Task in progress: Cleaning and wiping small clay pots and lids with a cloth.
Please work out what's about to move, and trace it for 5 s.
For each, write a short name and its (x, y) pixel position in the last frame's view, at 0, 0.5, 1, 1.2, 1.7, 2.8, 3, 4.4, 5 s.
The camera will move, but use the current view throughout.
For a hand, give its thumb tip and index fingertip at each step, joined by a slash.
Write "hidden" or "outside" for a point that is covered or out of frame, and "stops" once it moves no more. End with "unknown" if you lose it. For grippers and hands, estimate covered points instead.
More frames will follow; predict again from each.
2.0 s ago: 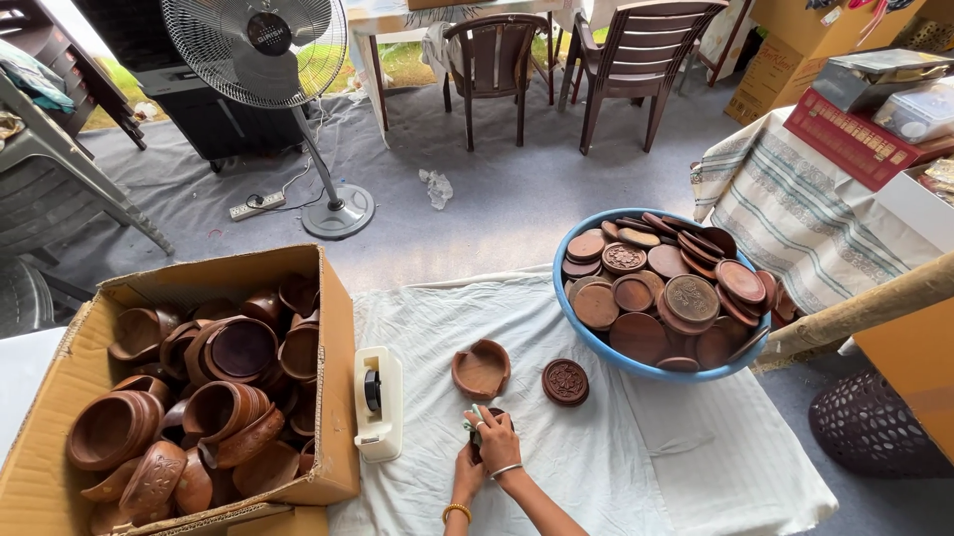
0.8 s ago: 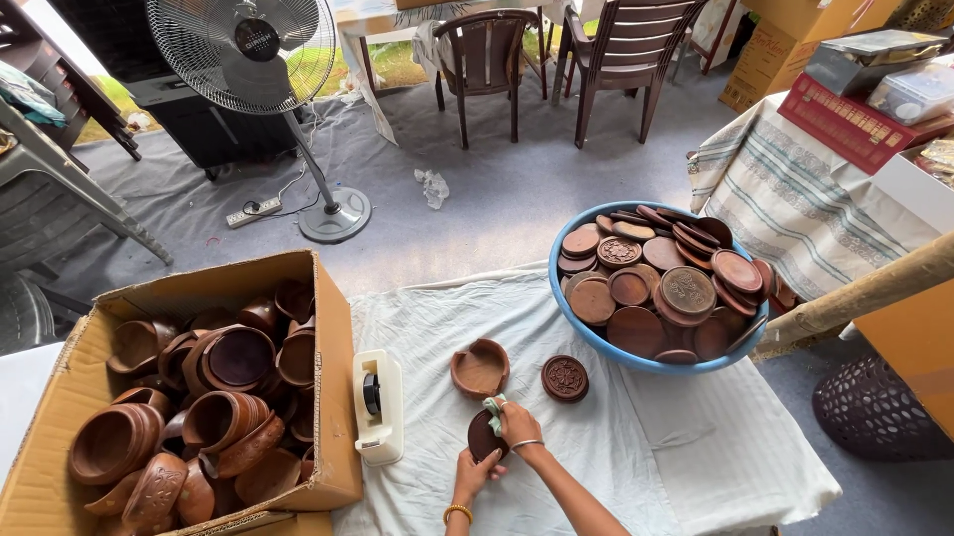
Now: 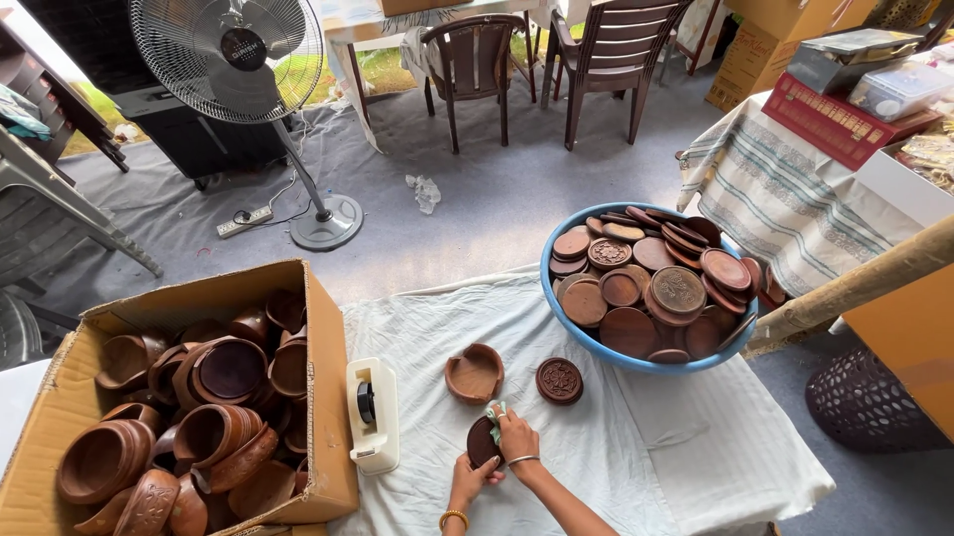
small green and white cloth: (496, 418) (466, 437) (495, 416) (472, 446) (491, 415) (472, 422) (494, 427) (498, 433) (496, 446)
right hand: (505, 424)/(493, 403) (480, 458)/(457, 432) (499, 422)/(492, 407) (481, 446)/(468, 436) (498, 426)/(490, 405) (486, 437)/(462, 423) (497, 423)/(493, 406) (495, 458)/(495, 420) (486, 467)/(492, 421)

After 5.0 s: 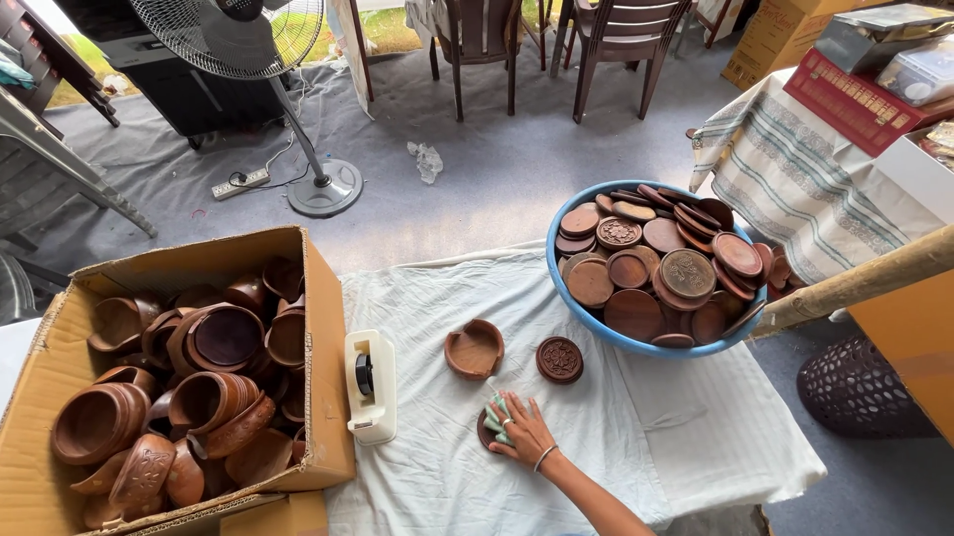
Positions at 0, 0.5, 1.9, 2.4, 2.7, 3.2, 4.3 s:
dark brown round clay lid: (496, 429) (492, 421) (496, 424) (497, 423) (494, 424) (497, 421) (509, 404)
right hand: (488, 441)/(495, 396) (482, 448)/(494, 395) (508, 412)/(493, 401) (514, 440)/(497, 428) (502, 410)/(488, 396) (516, 415)/(500, 404) (498, 426)/(482, 411)

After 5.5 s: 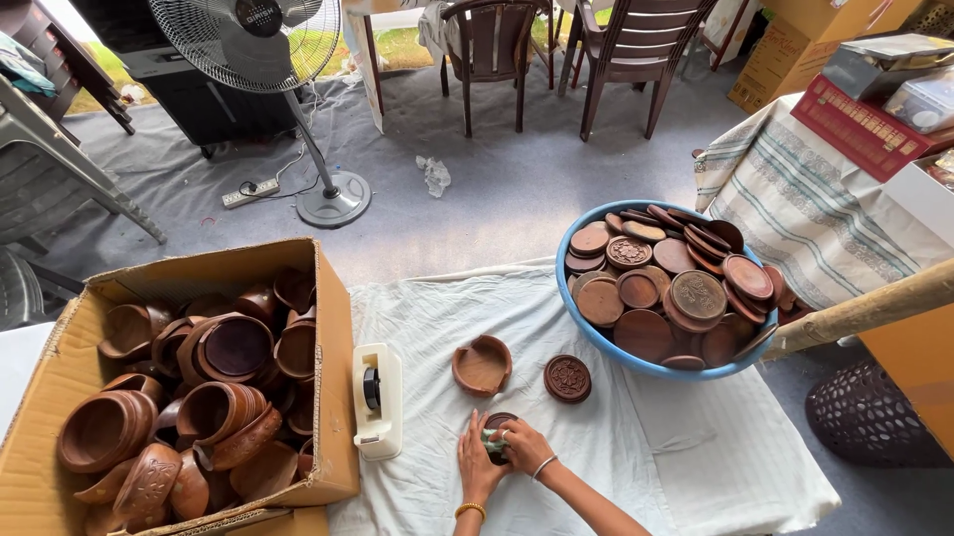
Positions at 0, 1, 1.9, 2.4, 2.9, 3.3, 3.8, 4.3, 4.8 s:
small green and white cloth: (493, 441) (503, 448) (505, 435) (506, 426) (499, 418) (496, 450) (493, 453) (495, 445) (492, 413)
right hand: (506, 446)/(492, 436) (520, 455)/(501, 445) (519, 447)/(505, 432) (520, 433)/(506, 421) (510, 428)/(497, 416) (508, 454)/(493, 447) (506, 459)/(489, 452) (509, 450)/(492, 439) (503, 420)/(492, 409)

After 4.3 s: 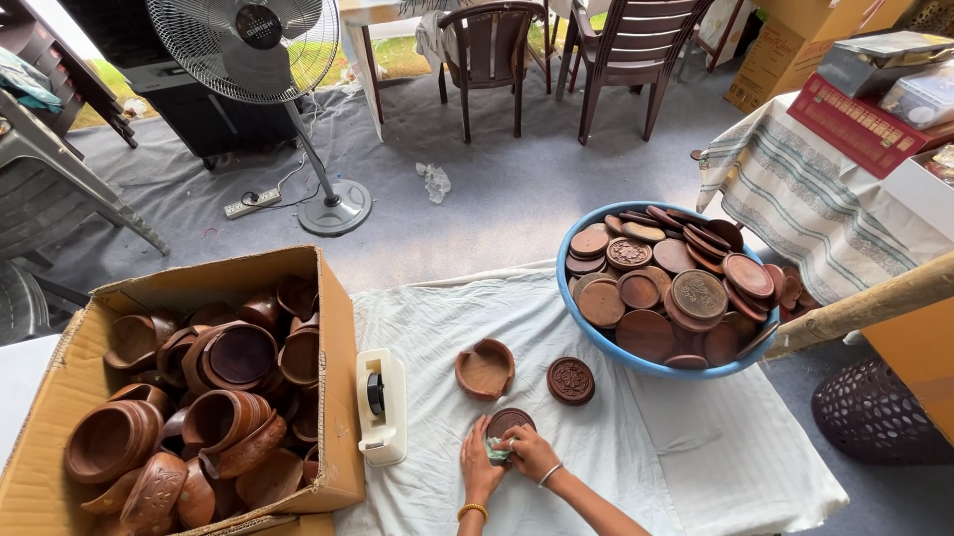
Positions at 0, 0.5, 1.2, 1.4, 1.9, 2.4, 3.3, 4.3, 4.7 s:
dark brown round clay lid: (510, 432) (504, 437) (509, 446) (509, 442) (501, 444) (500, 434) (493, 438) stops
small green and white cloth: (498, 448) (494, 416) (504, 415) (542, 422) (484, 429) (472, 431) (497, 410) (491, 414) (484, 416)
left hand: (511, 462)/(486, 415) (516, 463)/(484, 416) (510, 456)/(484, 415) (524, 471)/(478, 415) (505, 449)/(500, 435) (494, 441)/(494, 428) (505, 436)/(495, 420) (508, 444)/(503, 432) (506, 445)/(500, 436)
right hand: (511, 453)/(494, 443) (505, 423)/(494, 412) (507, 420)/(509, 403) (537, 418)/(552, 408) (499, 434)/(489, 418) (486, 430)/(472, 423) (500, 420)/(492, 404) (497, 424)/(486, 404) (495, 429)/(482, 406)

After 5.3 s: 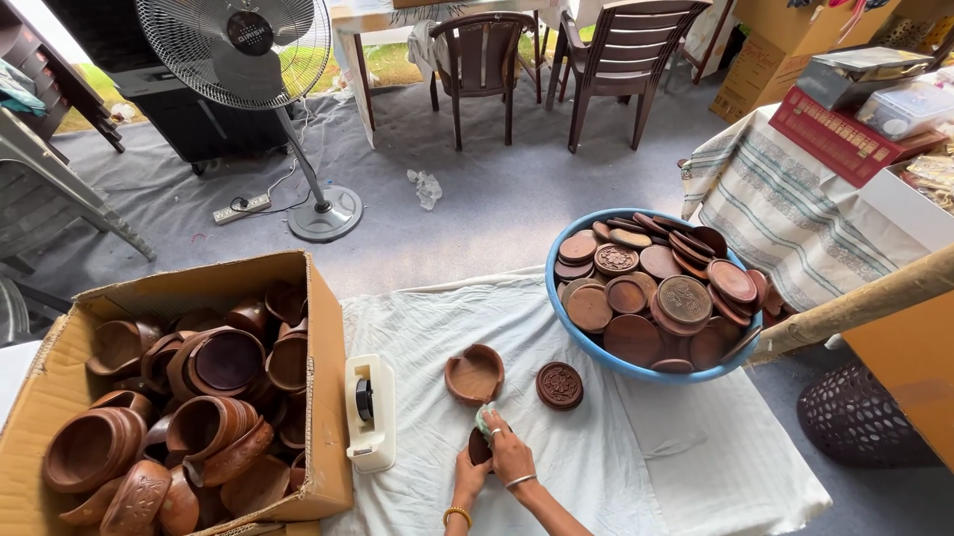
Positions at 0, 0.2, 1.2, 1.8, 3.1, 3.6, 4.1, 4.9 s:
small green and white cloth: (487, 420) (473, 437) (496, 424) (482, 415) (496, 419) (475, 426) (467, 440) (470, 439)
right hand: (497, 440)/(488, 409) (493, 457)/(471, 422) (503, 429)/(499, 408) (493, 432)/(474, 407) (500, 424)/(496, 405) (485, 443)/(465, 421) (485, 447)/(457, 427) (492, 453)/(457, 431)

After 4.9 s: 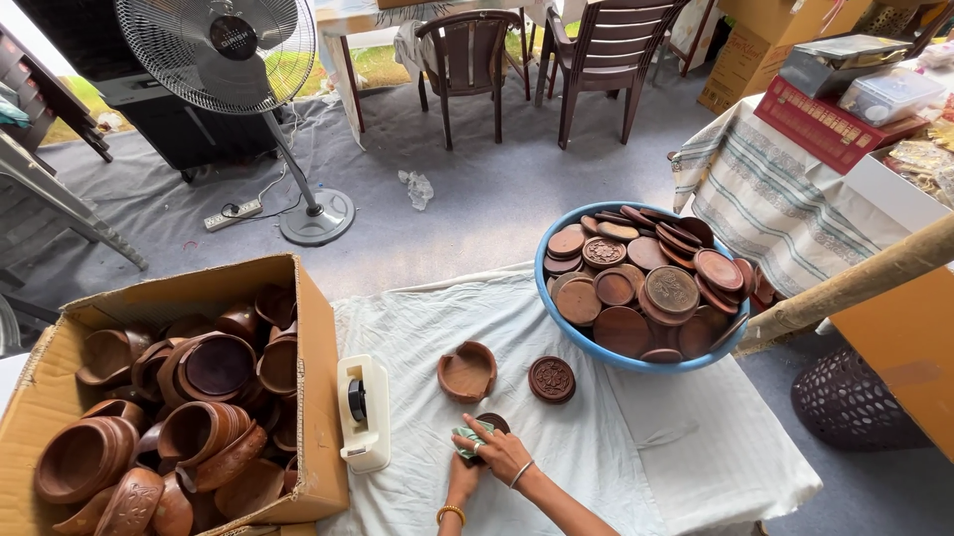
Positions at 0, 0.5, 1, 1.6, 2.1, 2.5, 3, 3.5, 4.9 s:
small green and white cloth: (467, 441) (492, 424) (470, 422) (467, 437) (489, 419) (471, 423) (468, 437) (475, 425) (502, 428)
left hand: (492, 458)/(485, 442) (497, 456)/(491, 446) (488, 454)/(485, 449) (487, 456)/(487, 448) (495, 451)/(490, 448) (490, 452)/(486, 447) (488, 456)/(484, 442) (496, 454)/(492, 448) (471, 438)/(480, 431)
right hand: (489, 453)/(453, 433) (498, 427)/(490, 410) (480, 443)/(459, 417) (483, 452)/(454, 429) (492, 430)/(482, 411) (483, 447)/(460, 421) (484, 459)/(453, 432) (486, 438)/(469, 420) (505, 439)/(506, 410)

